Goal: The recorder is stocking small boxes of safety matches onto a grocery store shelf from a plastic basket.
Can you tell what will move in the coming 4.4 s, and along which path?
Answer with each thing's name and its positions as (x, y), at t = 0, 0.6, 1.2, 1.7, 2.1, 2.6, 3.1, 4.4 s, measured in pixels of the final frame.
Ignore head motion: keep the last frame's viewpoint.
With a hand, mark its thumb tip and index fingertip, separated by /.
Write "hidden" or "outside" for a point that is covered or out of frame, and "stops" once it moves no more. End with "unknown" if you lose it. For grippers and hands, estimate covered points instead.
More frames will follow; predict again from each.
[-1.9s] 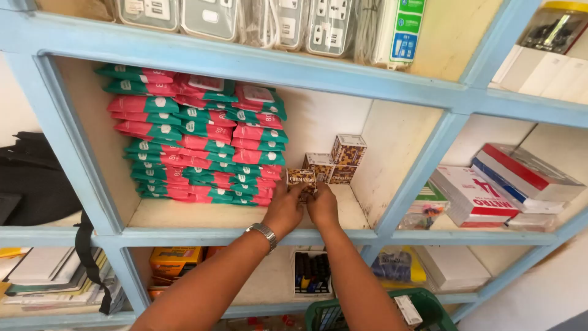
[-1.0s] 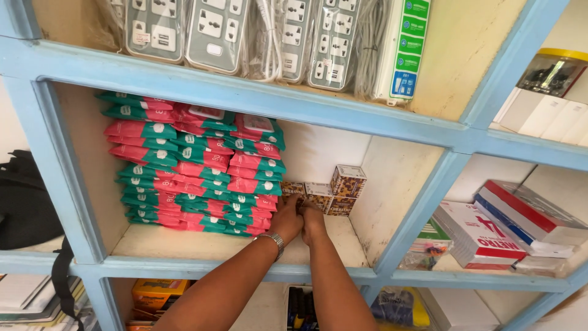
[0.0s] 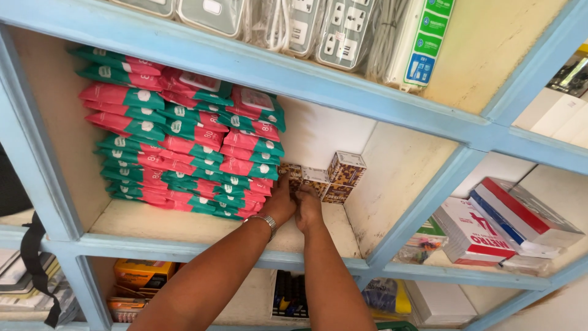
left hand: (294, 197)/(287, 171) (294, 204)/(288, 171) (293, 209)/(295, 179) (297, 213)/(302, 189) (294, 238)/(299, 225) (304, 227)/(306, 225) (307, 225)/(306, 223) (235, 330)/(253, 312)
right hand: (298, 192)/(297, 183) (298, 194)/(298, 185) (298, 194)/(300, 185) (301, 195)/(299, 187) (314, 197)/(316, 194) outside outside outside/(253, 321)

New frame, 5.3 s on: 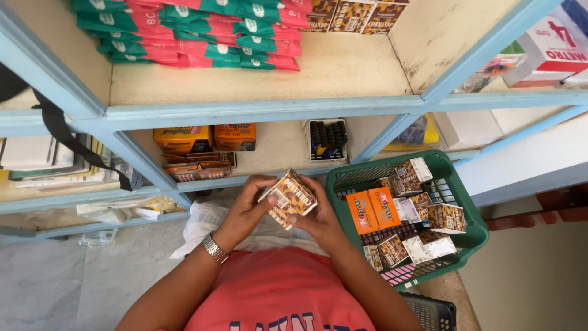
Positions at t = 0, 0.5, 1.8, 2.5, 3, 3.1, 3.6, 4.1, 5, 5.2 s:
brown camouflage Commando match box: (288, 199) (317, 196) (341, 157) (380, 71) (374, 9) (371, 3) outside outside outside outside
left hand: (275, 200)/(276, 182) (295, 214)/(304, 170) (315, 175)/(307, 133) (338, 97)/(336, 58) (341, 30)/(338, 2) (339, 23)/outside (324, 15)/outside (325, 19)/outside (321, 32)/outside (323, 29)/outside
right hand: (291, 216)/(301, 177) (323, 218)/(318, 167) (346, 183)/(373, 146) (370, 95)/(388, 65) (365, 33)/(373, 26) (362, 24)/(370, 18) (359, 15)/outside (358, 21)/(364, 3) (352, 16)/outside (337, 30)/outside

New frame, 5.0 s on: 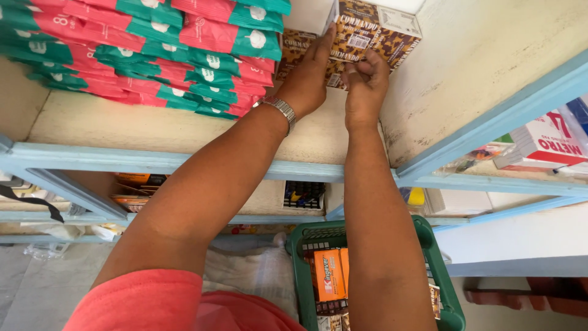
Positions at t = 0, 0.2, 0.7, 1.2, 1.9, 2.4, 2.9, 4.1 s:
brown camouflage Commando match box: (354, 32) (348, 28) (351, 31) hidden hidden hidden hidden (337, 9)
brown camouflage Commando match box: (329, 324) (329, 324) (329, 324) (329, 324) (328, 311) (386, 294) (275, 261) (278, 250)
left hand: (313, 80)/(332, 24) (317, 77)/(333, 24) (322, 77)/(342, 39) unknown
right hand: (351, 68)/(365, 52) (332, 81)/(338, 45) (353, 85)/(350, 63) (407, 265)/(408, 261) (322, 330)/(341, 298) (377, 330)/(409, 293) (256, 309)/(286, 295) (265, 295)/(284, 252)

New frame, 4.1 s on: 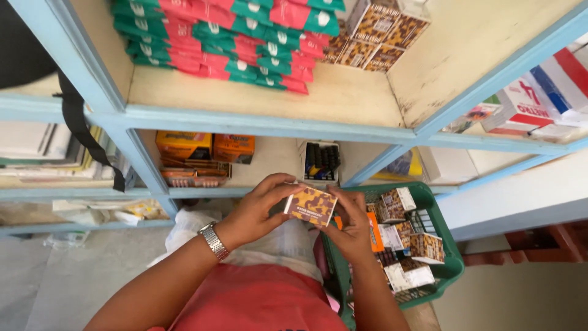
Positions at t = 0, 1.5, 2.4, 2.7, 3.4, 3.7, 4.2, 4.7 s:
brown camouflage Commando match box: (311, 205) (363, 133) (357, 107) (361, 113) (364, 108) (352, 118) (352, 69) (347, 23)
left hand: (286, 217)/(301, 186) (328, 157)/(333, 138) (296, 157)/(300, 150) (296, 156)/(301, 149) (303, 149)/(310, 129) (315, 141)/(317, 104) (323, 102)/(313, 56) (326, 70)/(311, 12)
right hand: (315, 224)/(329, 189) (347, 162)/(380, 130) (345, 127)/(359, 93) (353, 126)/(365, 94) (358, 129)/(374, 115) (342, 138)/(357, 127) (353, 87)/(354, 72) (342, 40)/(339, 38)

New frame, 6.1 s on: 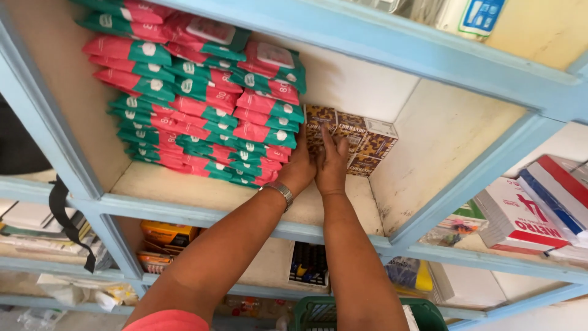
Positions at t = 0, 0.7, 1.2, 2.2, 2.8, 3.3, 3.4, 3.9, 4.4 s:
brown camouflage Commando match box: hidden hidden hidden outside outside outside (347, 324) (265, 324) outside
left hand: (321, 154)/(302, 117) (311, 161)/(308, 126) (314, 155)/(311, 124) (335, 202)/(343, 203) (324, 241)/(337, 231) (342, 321)/(362, 301) outside/(358, 324) (259, 330)/(277, 300) (243, 301)/(258, 277)
right hand: (324, 151)/(323, 126) (335, 154)/(342, 131) (310, 157)/(314, 135) outside outside outside/(376, 327) outside/(356, 311) outside/(278, 293) outside/(252, 303)

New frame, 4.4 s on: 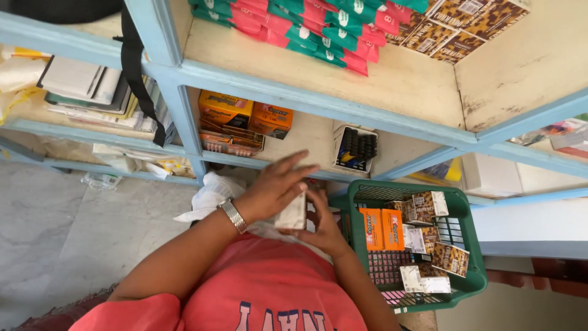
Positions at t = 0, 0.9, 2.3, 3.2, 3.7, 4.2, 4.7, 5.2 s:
brown camouflage Commando match box: (292, 211) (315, 196) (341, 203) (513, 39) outside outside outside outside
left hand: (301, 186)/(315, 166) (301, 212)/(306, 171) (316, 217)/(340, 186) (479, 59)/(514, 19) outside outside outside (406, 112)/(435, 99)
right hand: (296, 233)/(303, 188) (327, 202)/(327, 185) (343, 214)/(357, 175) (447, 94)/(504, 68) (469, 18)/outside (467, 34)/outside (457, 33)/outside (465, 36)/(493, 3)

